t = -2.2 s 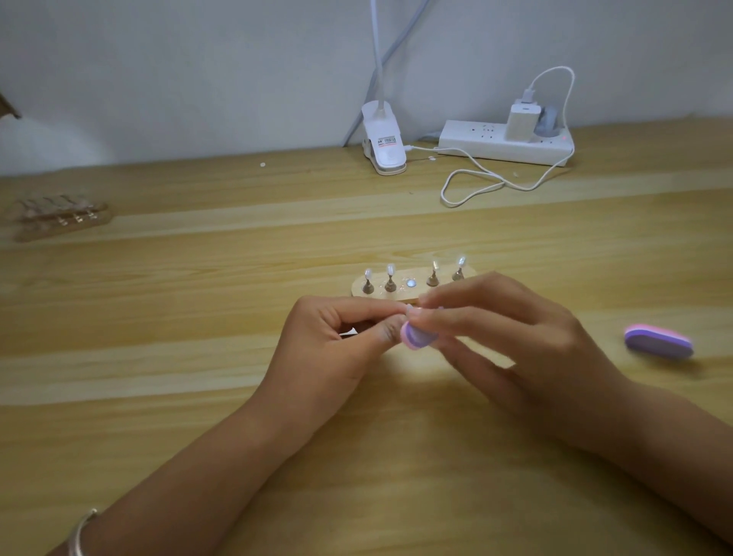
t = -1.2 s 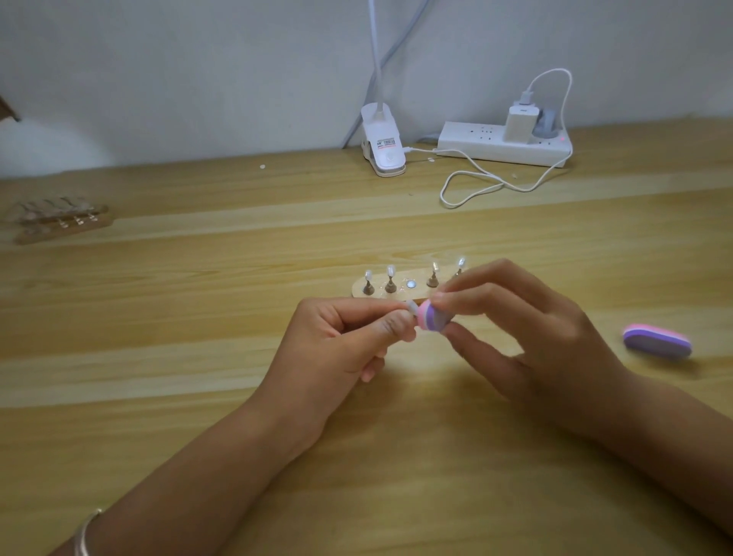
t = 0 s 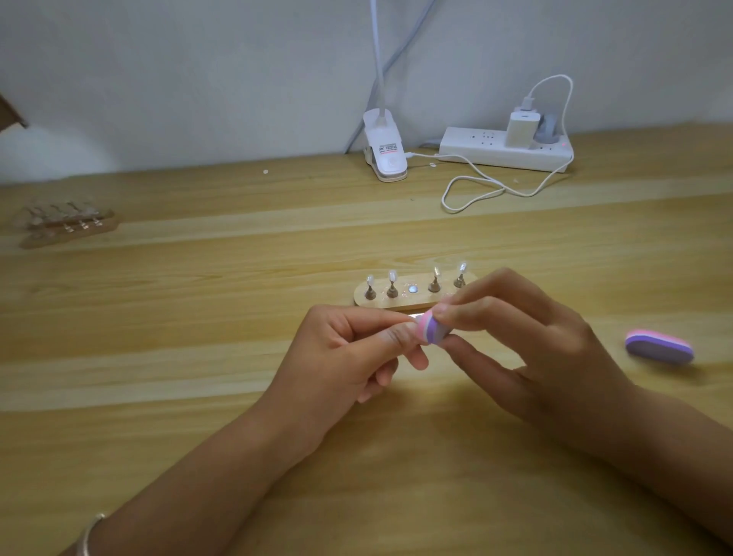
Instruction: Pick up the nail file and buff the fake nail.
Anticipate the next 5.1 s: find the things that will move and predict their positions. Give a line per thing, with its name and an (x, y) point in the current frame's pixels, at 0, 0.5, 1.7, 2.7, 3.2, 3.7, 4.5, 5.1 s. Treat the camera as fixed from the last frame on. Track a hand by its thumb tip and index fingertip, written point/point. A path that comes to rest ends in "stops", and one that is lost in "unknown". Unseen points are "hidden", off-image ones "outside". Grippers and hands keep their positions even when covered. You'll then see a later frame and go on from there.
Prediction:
pink and purple nail buffer: (432, 328) (435, 327) (432, 331) (420, 344) (435, 334) (439, 330) (431, 336) (447, 308)
left hand: (421, 328)/(433, 337) (416, 330)/(431, 344) (412, 331)/(419, 362) (412, 332)/(408, 362) (417, 336)/(413, 367) (421, 330)/(437, 355) (421, 325)/(422, 370) (406, 325)/(401, 371)
right hand: (448, 327)/(438, 319) (449, 326)/(439, 315) (451, 331)/(434, 318) (443, 337)/(427, 321) (454, 331)/(441, 314) (465, 322)/(441, 305) (458, 322)/(438, 305) (468, 307)/(451, 291)

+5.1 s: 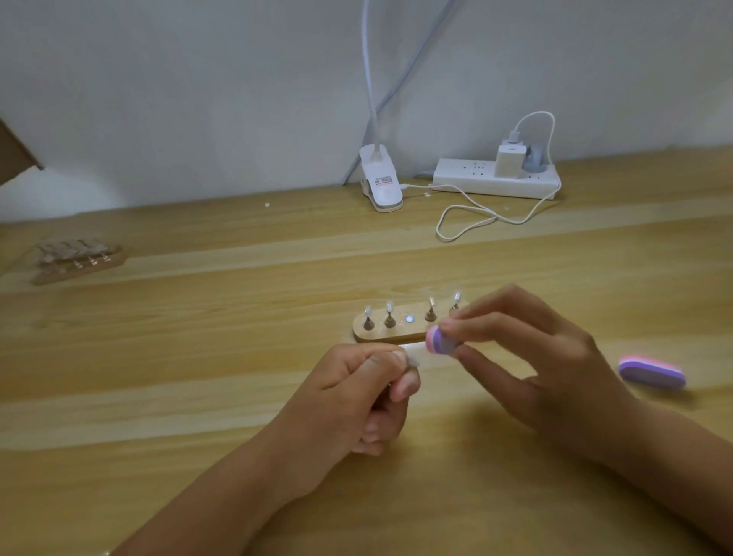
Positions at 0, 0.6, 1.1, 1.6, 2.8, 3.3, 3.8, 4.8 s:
pink and purple nail buffer: (441, 340) (436, 349) (430, 356) (417, 387) (419, 380) (421, 375) (437, 354) (440, 351)
left hand: (402, 358)/(397, 405) (407, 361)/(388, 400) (403, 360)/(375, 392) (410, 361)/(386, 402) (426, 369)/(443, 366) (426, 369)/(437, 361) (423, 364)/(428, 379) (418, 373)/(425, 401)
right hand: (461, 339)/(445, 323) (455, 350)/(435, 334) (451, 352)/(429, 333) (441, 368)/(415, 351) (446, 362)/(420, 346) (448, 359)/(423, 344) (458, 342)/(435, 329) (458, 344)/(437, 329)

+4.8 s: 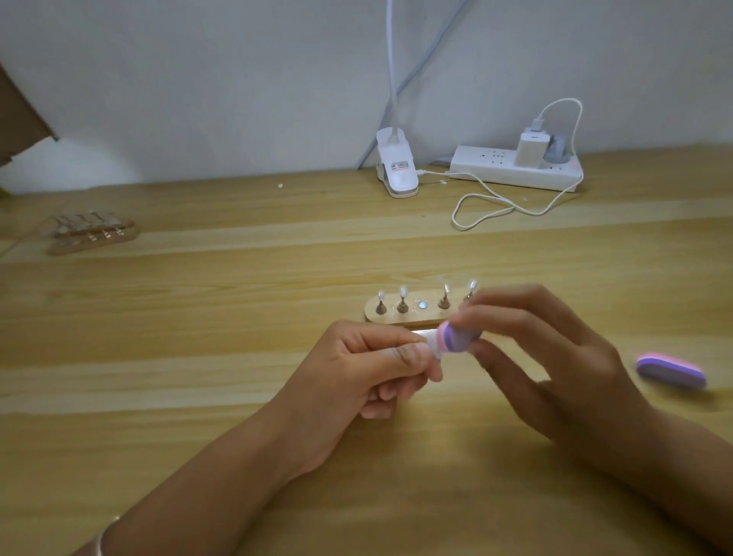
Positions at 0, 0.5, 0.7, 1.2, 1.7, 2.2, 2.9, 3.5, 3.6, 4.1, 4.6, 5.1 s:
pink and purple nail buffer: (456, 337) (497, 334) (459, 313) (444, 280) (472, 272) (465, 278) (457, 282) (446, 278) (445, 280) (470, 265) (489, 273) (506, 271)
fake nail on metal peg: (432, 349) (417, 325) (408, 321) (389, 306) (425, 294) stops
fake nail on metal peg: (444, 298) (444, 298) (444, 298) (444, 298) (444, 298) (444, 298) (444, 298) (444, 298) (444, 298) (444, 298) (448, 300) (425, 308)
left hand: (434, 357)/(440, 385) (424, 329)/(429, 332) (418, 336)/(421, 326) (408, 314)/(382, 286) (373, 329)/(375, 316) (369, 329)/(378, 317) (373, 328)/(384, 319) (374, 329)/(383, 321) (374, 328)/(385, 320) (376, 330)/(385, 321) (377, 329)/(386, 320) (422, 339)/(425, 309)
right hand: (474, 330)/(454, 314) (500, 346)/(485, 329) (417, 341)/(416, 313) (394, 319)/(392, 296) (423, 301)/(425, 285) (416, 302)/(416, 281) (412, 298)/(412, 284) (415, 298)/(426, 296) (416, 300)/(425, 299) (427, 301)/(438, 281) (445, 304)/(444, 292) (432, 324)/(427, 300)

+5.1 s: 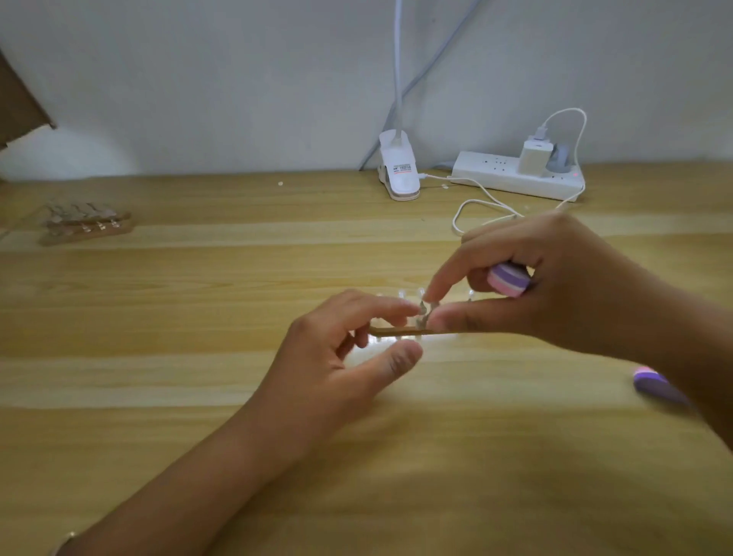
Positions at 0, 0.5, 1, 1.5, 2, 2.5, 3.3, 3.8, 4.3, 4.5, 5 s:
pink and purple nail buffer: (508, 280) (504, 334) (459, 344) (428, 370) (435, 369) (447, 353) (454, 347) (448, 352) (459, 337) (444, 356) (457, 338)
fake nail on metal peg: (425, 314) (434, 353) (417, 357) (413, 365) (416, 362) (426, 356) (426, 347) (425, 350) (432, 358) (428, 361) (424, 352)
left hand: (420, 345)/(424, 315) (425, 360)/(454, 365) (421, 361)/(438, 353) (422, 366)/(447, 357) (417, 366)/(438, 355) (423, 360)/(431, 366) (421, 356)/(433, 365) (424, 357)/(441, 363) (428, 366)/(445, 385) (429, 367)/(444, 390) (424, 359)/(433, 391)
right hand: (432, 331)/(427, 306) (505, 358)/(470, 310) (467, 355)/(452, 316) (452, 365)/(431, 353) (451, 367)/(434, 355) (465, 356)/(449, 342) (468, 349)/(457, 338) (463, 352)/(449, 337) (474, 341)/(460, 327) (465, 351)/(449, 342) (472, 338)/(457, 314)

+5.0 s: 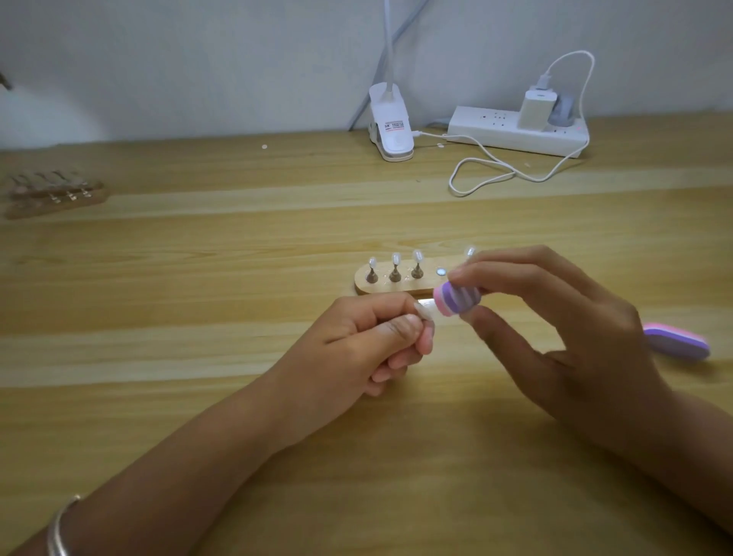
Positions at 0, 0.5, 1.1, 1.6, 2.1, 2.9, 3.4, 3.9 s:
pink and purple nail buffer: (456, 298) (452, 323) (455, 335) (460, 345) (459, 345) (465, 335) (471, 329) (472, 335)
fake nail on metal peg: (421, 313) (422, 314) hidden hidden hidden hidden (449, 355) (447, 356)
left hand: (421, 321)/(431, 354) (429, 326)/(432, 362) (431, 335)/(431, 375) (433, 345)/(429, 380) (431, 345)/(421, 376) (436, 352)/(434, 389) stops
right hand: (472, 298)/(456, 273) (465, 299)/(443, 308) (458, 313)/(466, 315) (458, 327)/(473, 328) (458, 323)/(471, 328) (460, 313)/(475, 323) (467, 306)/(481, 320) (482, 305)/(485, 318)

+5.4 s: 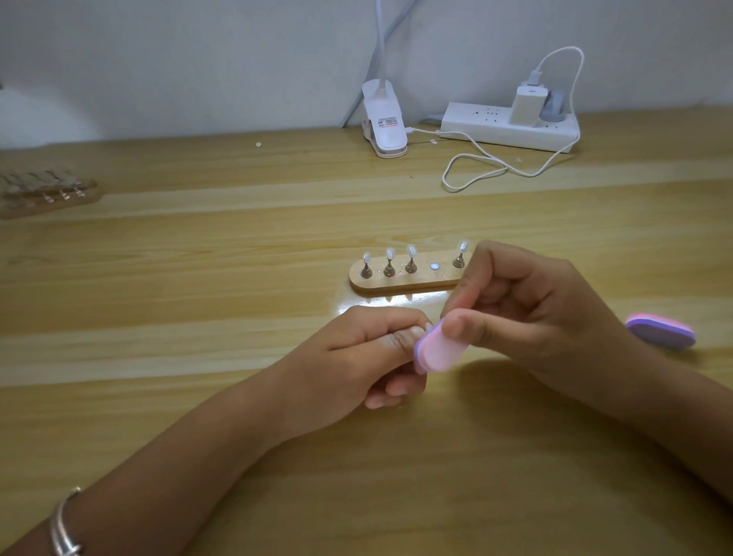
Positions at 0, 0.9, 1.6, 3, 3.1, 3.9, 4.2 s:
pink and purple nail buffer: (441, 346) (457, 325) (445, 338) (447, 343) (460, 319) (485, 291) (458, 318)
fake nail on metal peg: (427, 329) (429, 327) (426, 325) (428, 327) (432, 332) (445, 326) (430, 331)
left hand: (424, 335)/(425, 376) (425, 330)/(420, 370) (425, 330)/(418, 370) (427, 331)/(419, 371) (425, 331)/(417, 371) (441, 332)/(456, 334) (438, 335)/(448, 330)
right hand: (442, 310)/(463, 313) (462, 294)/(474, 302) (442, 301)/(465, 306) (450, 310)/(475, 310) (469, 285)/(484, 296) (497, 250)/(515, 283) (452, 283)/(485, 304)

